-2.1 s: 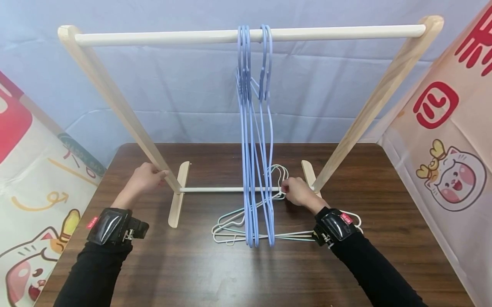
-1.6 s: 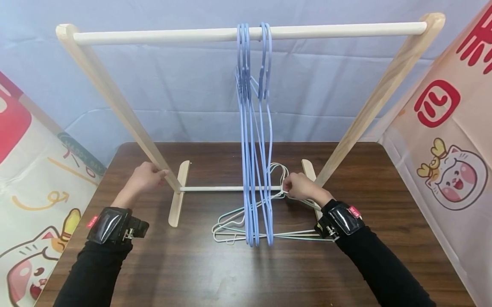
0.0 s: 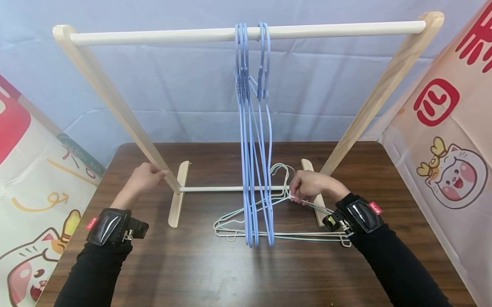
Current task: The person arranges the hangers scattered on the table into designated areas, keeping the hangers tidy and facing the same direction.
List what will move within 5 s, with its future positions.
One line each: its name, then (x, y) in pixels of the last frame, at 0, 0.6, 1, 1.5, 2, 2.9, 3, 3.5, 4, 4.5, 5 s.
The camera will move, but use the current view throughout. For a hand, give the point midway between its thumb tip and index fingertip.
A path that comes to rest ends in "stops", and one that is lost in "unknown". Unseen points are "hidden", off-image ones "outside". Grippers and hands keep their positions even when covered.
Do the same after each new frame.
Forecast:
white hanger with metal hook: (290, 215) (291, 213) (291, 213) (290, 205) (292, 190) (292, 188) (292, 187) (293, 186) (293, 185) (296, 185) (299, 183)
right hand: (303, 200) (305, 201) (305, 202) (307, 193) (305, 184) (305, 183) (305, 182) (306, 180) (306, 178) (308, 176) (310, 173)

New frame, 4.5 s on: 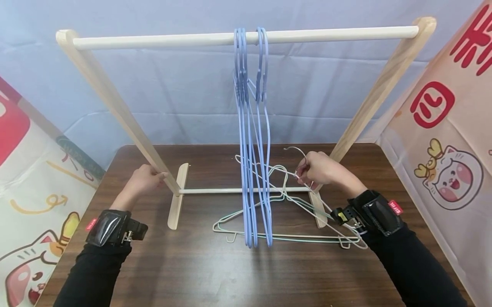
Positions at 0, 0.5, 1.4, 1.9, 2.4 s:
white hanger with metal hook: (294, 186) (298, 184) (299, 180) (297, 176) (295, 170)
right hand: (306, 177) (308, 175) (309, 167) (307, 164) (304, 154)

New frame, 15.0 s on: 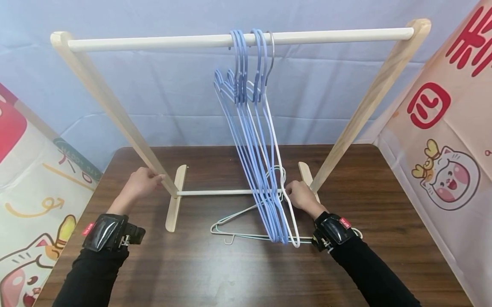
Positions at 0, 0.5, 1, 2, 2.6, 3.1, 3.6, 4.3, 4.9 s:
beige plastic hanger: (284, 221) (284, 219) (284, 217) (285, 219) (287, 218) (289, 215) (290, 211) (291, 200) (292, 193)
right hand: (297, 196) (298, 195) (297, 196) (302, 203) (306, 203) (307, 203) (307, 202) (304, 195) (303, 188)

